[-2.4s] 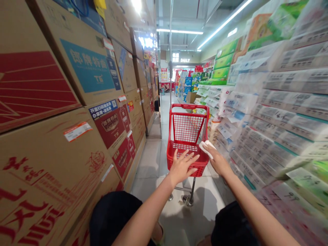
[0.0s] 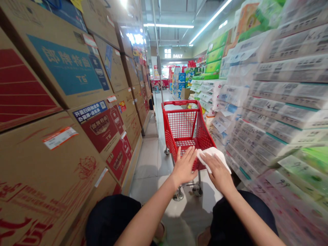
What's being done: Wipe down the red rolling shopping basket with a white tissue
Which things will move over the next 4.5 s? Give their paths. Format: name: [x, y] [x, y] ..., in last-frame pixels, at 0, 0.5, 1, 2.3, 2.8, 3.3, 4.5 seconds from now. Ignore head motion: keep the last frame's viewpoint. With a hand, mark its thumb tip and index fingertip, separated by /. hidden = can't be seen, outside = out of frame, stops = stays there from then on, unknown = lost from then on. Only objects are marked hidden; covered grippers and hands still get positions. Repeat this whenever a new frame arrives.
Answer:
white tissue: [213, 158] [219, 158] [214, 160] [226, 156] [221, 157] [222, 159] [229, 160]
left hand: [199, 170]/[199, 151] [203, 173]/[204, 152] [199, 170]/[202, 150] [200, 170]/[206, 150] [202, 171]/[208, 152] [203, 172]/[210, 152] [202, 166]/[212, 149]
right hand: [213, 170]/[201, 154] [220, 171]/[208, 154] [212, 174]/[201, 155] [228, 169]/[218, 151] [223, 171]/[213, 154] [226, 176]/[216, 157] [228, 174]/[225, 158]

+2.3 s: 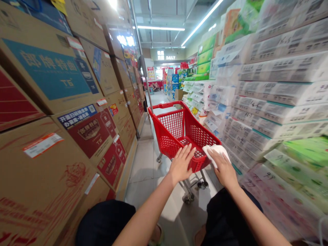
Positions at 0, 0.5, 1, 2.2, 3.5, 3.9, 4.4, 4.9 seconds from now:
white tissue: [216, 154] [211, 155] [212, 157] [218, 158] [215, 154] [220, 156] [222, 156] [226, 154]
left hand: [192, 169]/[197, 149] [194, 170]/[198, 151] [195, 171]/[200, 151] [193, 166]/[202, 148] [192, 158]/[199, 143] [195, 160]/[200, 144] [197, 161]/[202, 144] [198, 161]/[202, 144]
right hand: [218, 166]/[208, 150] [213, 169]/[203, 152] [216, 173]/[205, 156] [218, 171]/[214, 156] [208, 165]/[206, 148] [211, 163]/[211, 147] [213, 163]/[213, 147] [221, 164]/[222, 149]

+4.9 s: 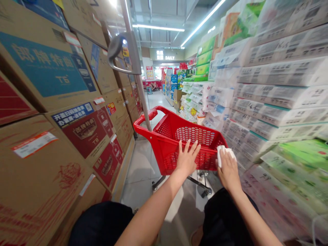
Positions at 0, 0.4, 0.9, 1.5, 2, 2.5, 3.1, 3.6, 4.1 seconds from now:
red rolling shopping basket: [180, 143] [182, 143] [184, 143] [184, 143] [186, 143] stops
white tissue: [225, 155] [221, 156] [211, 154] [213, 154] [210, 152] [208, 154] [206, 152] [196, 148] [195, 148]
left hand: [196, 162]/[201, 145] [191, 160]/[197, 144] [190, 158]/[198, 145] [189, 157]/[195, 143] [190, 156]/[196, 143] [188, 155]/[194, 141] [181, 154]/[188, 141] [180, 151]/[186, 135] [181, 150]/[185, 135]
right hand: [219, 165]/[221, 150] [215, 167]/[213, 151] [206, 165]/[203, 149] [208, 166]/[204, 149] [205, 164]/[201, 148] [203, 163]/[199, 147] [202, 164]/[196, 147] [192, 160]/[185, 143] [189, 159]/[184, 142]

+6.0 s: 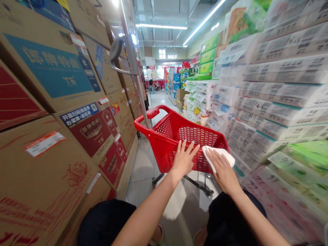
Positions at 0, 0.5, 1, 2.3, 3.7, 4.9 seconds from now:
red rolling shopping basket: [181, 141] [179, 142] [177, 144] [179, 142] [175, 143] [175, 142]
white tissue: [219, 156] [219, 156] [221, 160] [214, 162] [209, 168] [205, 162]
left hand: [192, 161]/[199, 146] [192, 162]/[198, 147] [190, 165]/[197, 149] [191, 157]/[180, 142] [191, 156]/[186, 141] [187, 161]/[193, 146]
right hand: [216, 169]/[208, 152] [218, 168]/[212, 151] [222, 171]/[214, 154] [214, 173]/[207, 160] [205, 178]/[201, 163] [188, 164]/[197, 145]

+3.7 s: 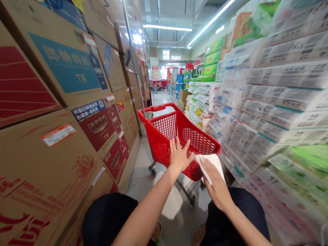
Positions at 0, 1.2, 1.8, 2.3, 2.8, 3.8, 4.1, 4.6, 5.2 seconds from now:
red rolling shopping basket: [178, 141] [178, 140] [180, 140] [183, 141] [184, 143] [185, 143] [187, 143] [189, 138] [189, 137]
white tissue: [211, 166] [207, 159] [192, 154] [176, 143] [173, 142] [156, 134] [160, 133] [175, 144] [175, 154]
left hand: [193, 154]/[189, 140] [190, 158]/[196, 144] [184, 156]/[189, 151] [183, 151]/[184, 140] [174, 150]/[184, 142] [161, 139]/[167, 131] [164, 138]/[170, 131] [177, 151]/[183, 144] [183, 164]/[185, 152]
right hand: [206, 176]/[203, 161] [190, 161]/[200, 143] [201, 162]/[200, 148] [206, 159]/[208, 146] [210, 162]/[208, 153] [200, 170]/[196, 160] [202, 176]/[199, 157] [201, 168]/[202, 151] [195, 169]/[198, 151]

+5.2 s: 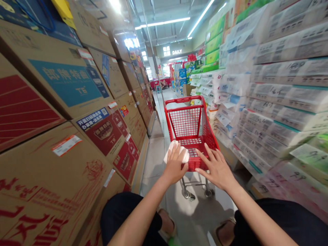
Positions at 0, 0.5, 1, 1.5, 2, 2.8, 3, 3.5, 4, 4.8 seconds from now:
red rolling shopping basket: [190, 135] [187, 132] [188, 134] [184, 134] [182, 133] [184, 132] [183, 131] [181, 132] [175, 135] [176, 134]
white tissue: [176, 153] [175, 153] [179, 153] [178, 156] [179, 155] [200, 148] [202, 147] [198, 134] [188, 147] [176, 151]
left hand: [185, 163]/[187, 150] [184, 159]/[187, 148] [183, 160]/[187, 149] [185, 162]/[187, 151] [187, 160]/[187, 148] [196, 160]/[189, 143] [196, 163]/[192, 144] [196, 167]/[193, 147] [187, 172]/[182, 150] [167, 164]/[161, 147]
right hand: [198, 167]/[199, 149] [195, 167]/[196, 147] [196, 169]/[201, 147] [186, 173]/[190, 150] [186, 166]/[188, 148] [206, 152]/[200, 143] [194, 156]/[196, 142] [194, 142]/[193, 134] [185, 161]/[180, 153] [169, 165]/[167, 153]

